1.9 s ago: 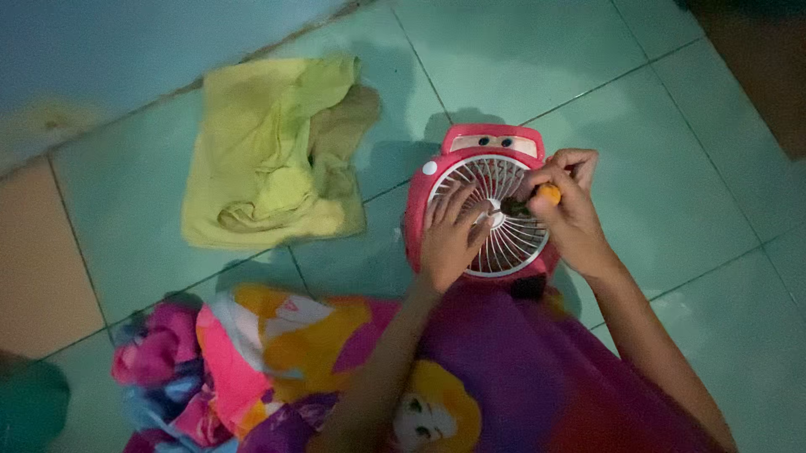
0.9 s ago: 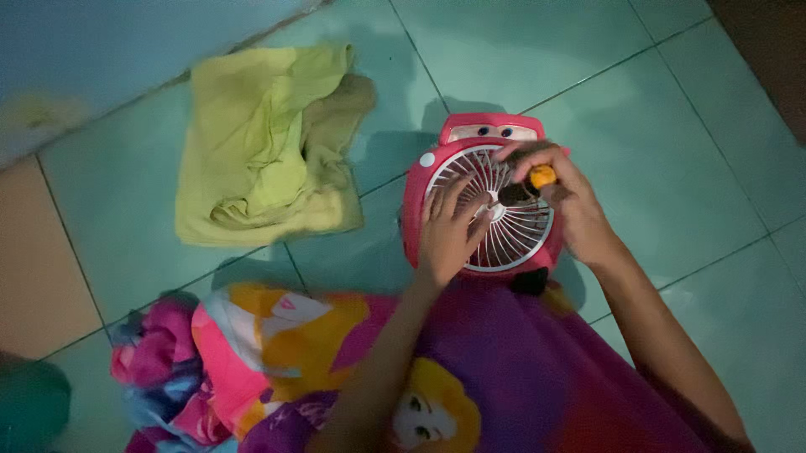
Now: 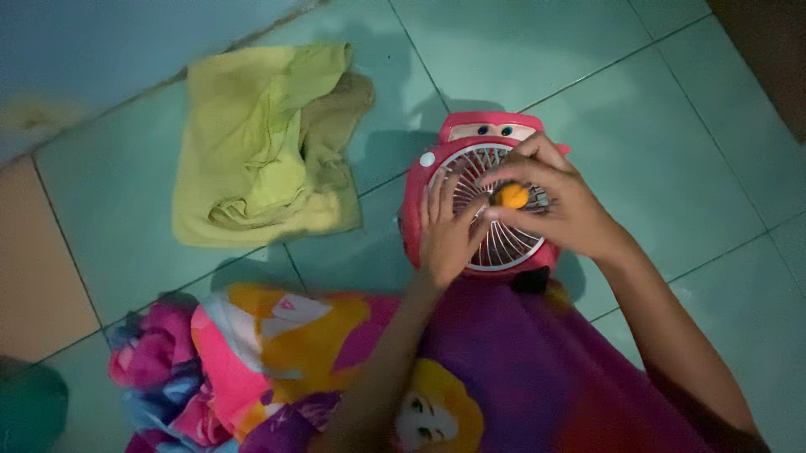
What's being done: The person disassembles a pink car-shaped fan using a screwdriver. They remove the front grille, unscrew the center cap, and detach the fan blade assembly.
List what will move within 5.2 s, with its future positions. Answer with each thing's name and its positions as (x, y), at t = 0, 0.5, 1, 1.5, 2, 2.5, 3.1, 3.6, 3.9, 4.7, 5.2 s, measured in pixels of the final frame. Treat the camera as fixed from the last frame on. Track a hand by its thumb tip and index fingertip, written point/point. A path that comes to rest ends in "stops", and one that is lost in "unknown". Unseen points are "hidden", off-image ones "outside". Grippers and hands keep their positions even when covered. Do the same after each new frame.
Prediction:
black and orange screwdriver: (508, 196) (521, 190) (508, 187) (519, 187) (516, 180) (522, 191) (523, 195) (500, 194) (521, 181) (515, 189) (517, 190)
right hand: (490, 219)/(486, 187) (502, 193)/(511, 186) (508, 199)/(513, 171) (511, 188)/(513, 178) (517, 183)/(537, 148) (498, 205)/(512, 170) (499, 203)/(510, 190) (487, 222)/(484, 181) (508, 200)/(510, 180) (503, 193)/(526, 153) (505, 192)/(527, 159)

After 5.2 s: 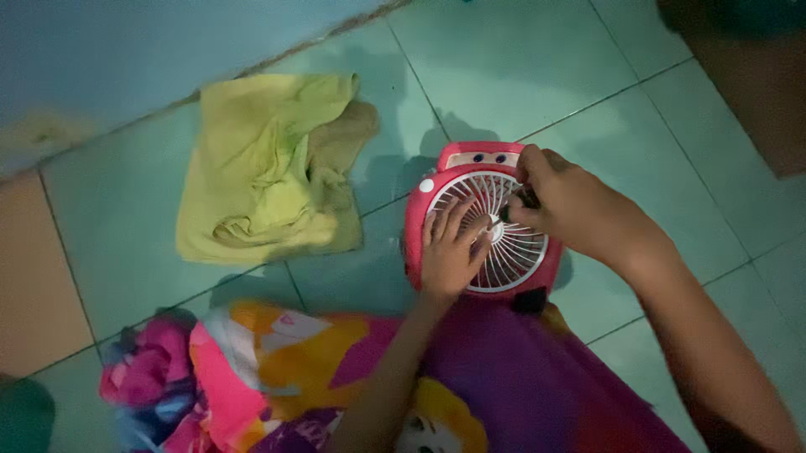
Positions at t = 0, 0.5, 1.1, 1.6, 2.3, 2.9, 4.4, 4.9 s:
black and orange screwdriver: (519, 205) (517, 208) (520, 212) (524, 215) (533, 206) (538, 209) (544, 260) (537, 266)
small white plastic cap: hidden hidden hidden hidden hidden hidden (488, 224) (471, 215)
left hand: (490, 239)/(487, 218) (491, 237)/(487, 218) (490, 238)/(488, 218) (493, 239)/(490, 221) (491, 236)/(487, 219) (496, 234)/(491, 218) (487, 236)/(475, 216) (470, 228)/(465, 216)
right hand: (508, 207)/(528, 177) (523, 187)/(553, 183) (522, 202)/(540, 180) (508, 233)/(525, 193) (545, 192)/(578, 182) (526, 211)/(557, 188) (547, 285)/(542, 260) (544, 294)/(540, 260)

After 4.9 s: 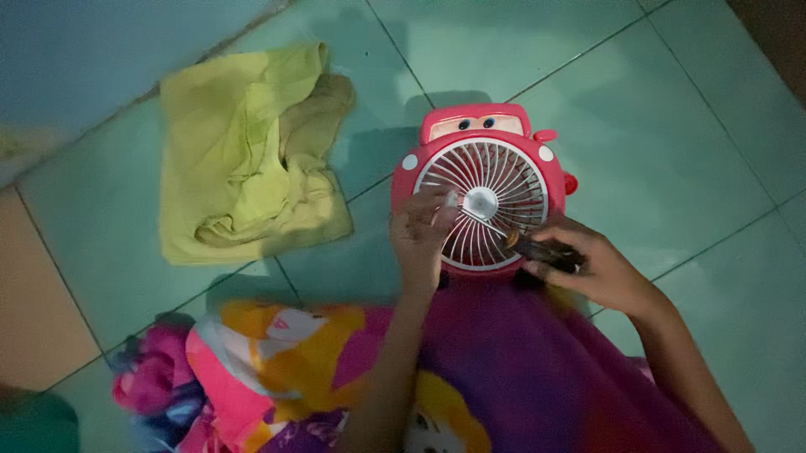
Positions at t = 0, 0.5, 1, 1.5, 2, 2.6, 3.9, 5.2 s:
black and orange screwdriver: (526, 245) (535, 247) (539, 246) (526, 243) (540, 249) (547, 247) (546, 243) (550, 239)
small white plastic cap: (451, 200) (457, 200) (469, 205) (459, 203) (472, 205) stops
right hand: (535, 274)/(530, 239) (537, 267)/(530, 254) (523, 275)/(549, 249) (520, 274)/(529, 256) (539, 271)/(550, 247) (550, 266)/(547, 242) (551, 267)/(549, 236) (562, 264)/(562, 230)

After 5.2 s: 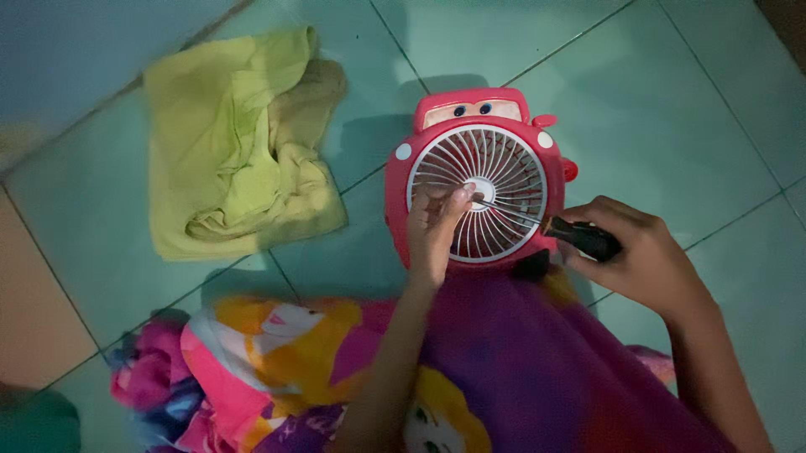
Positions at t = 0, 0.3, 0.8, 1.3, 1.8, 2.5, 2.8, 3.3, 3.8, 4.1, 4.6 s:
black and orange screwdriver: (554, 228) (553, 228) (555, 229) (561, 231) (558, 236) (547, 240) (529, 243) (527, 247) (537, 244) (539, 244) (625, 215)
small white plastic cap: (467, 190) (464, 190) (449, 188) hidden hidden hidden hidden hidden hidden hidden hidden
left hand: (460, 191)/(458, 188) (450, 192)/(452, 182) (434, 189)/(445, 184) (434, 192)/(445, 188) (469, 211)/(472, 193) (456, 215)/(459, 209) (446, 213)/(450, 210) (449, 215)/(448, 212) (462, 210)/(456, 211) (464, 213)/(456, 213) (452, 199)/(451, 204)
right hand: (566, 254)/(567, 218) (564, 260)/(562, 221) (563, 255)/(562, 221) (567, 254)/(563, 223) (568, 260)/(559, 228) (539, 264)/(546, 236) (512, 272)/(524, 254) (520, 263)/(516, 248) (526, 262)/(523, 246) (537, 261)/(536, 245) (612, 230)/(615, 232)

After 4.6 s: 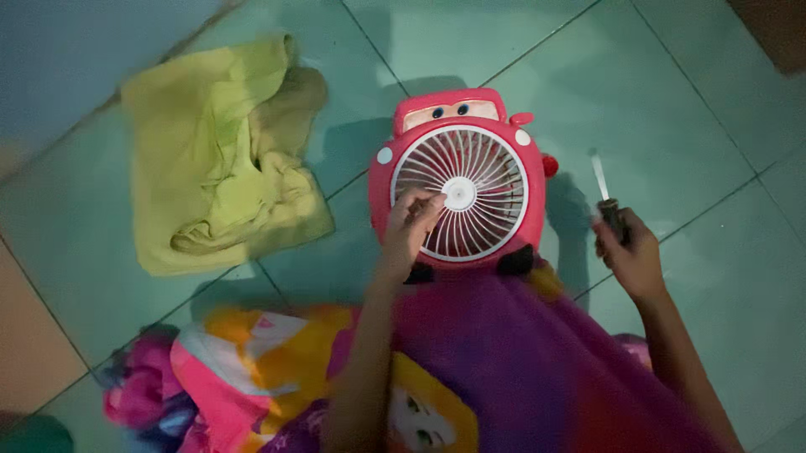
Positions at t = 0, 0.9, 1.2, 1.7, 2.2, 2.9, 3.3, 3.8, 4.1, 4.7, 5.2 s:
small white plastic cap: hidden hidden (456, 202) (503, 201) (512, 224) (585, 203) (577, 193) (564, 178) stops
left hand: (440, 200)/(440, 205) (438, 188)/(447, 184) (441, 187)/(450, 190) (487, 199)/(498, 193) (494, 210)/(497, 206) (450, 196)/(455, 194) (470, 201)/(473, 196) (492, 203)/(495, 195) (501, 208)/(501, 197) (535, 219)/(536, 206) (541, 230)/(531, 221)
right hand: (597, 224)/(601, 227) (479, 259)/(471, 270) (505, 208)/(507, 193) (507, 230)/(507, 212) (527, 241)/(521, 215) (572, 199)/(576, 186) (565, 194)/(578, 181) (521, 211)/(514, 196) (521, 207)/(510, 212) (547, 211)/(536, 223) (551, 223)/(543, 230)

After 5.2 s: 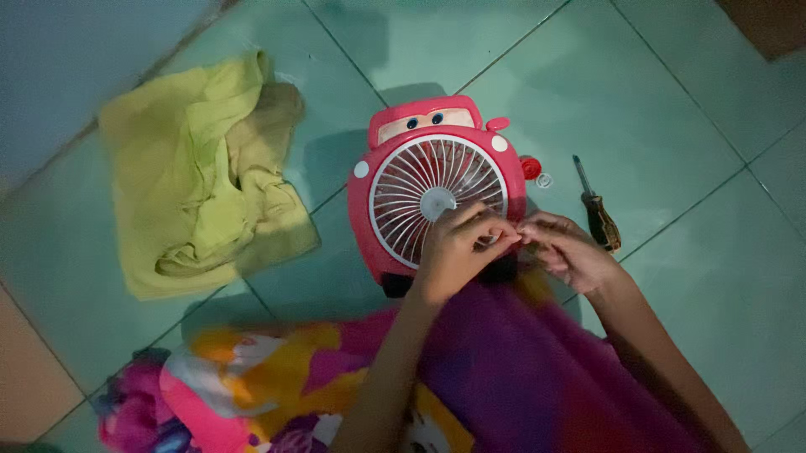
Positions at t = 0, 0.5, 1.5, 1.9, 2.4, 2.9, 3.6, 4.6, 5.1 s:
left hand: (517, 238)/(506, 229) (444, 210)/(434, 171) (429, 201)/(427, 167) (433, 199)/(427, 167) (431, 203)/(431, 169) (446, 205)/(422, 173) (452, 226)/(400, 175) (456, 223)/(401, 180) (458, 221)/(400, 177)
right hand: (531, 226)/(524, 233) (546, 174)/(549, 174) (528, 168)/(537, 163) (535, 170)/(537, 160) (512, 186)/(508, 165) (450, 212)/(444, 187) (446, 218)/(435, 190) (441, 218)/(432, 194) (437, 212)/(436, 191)

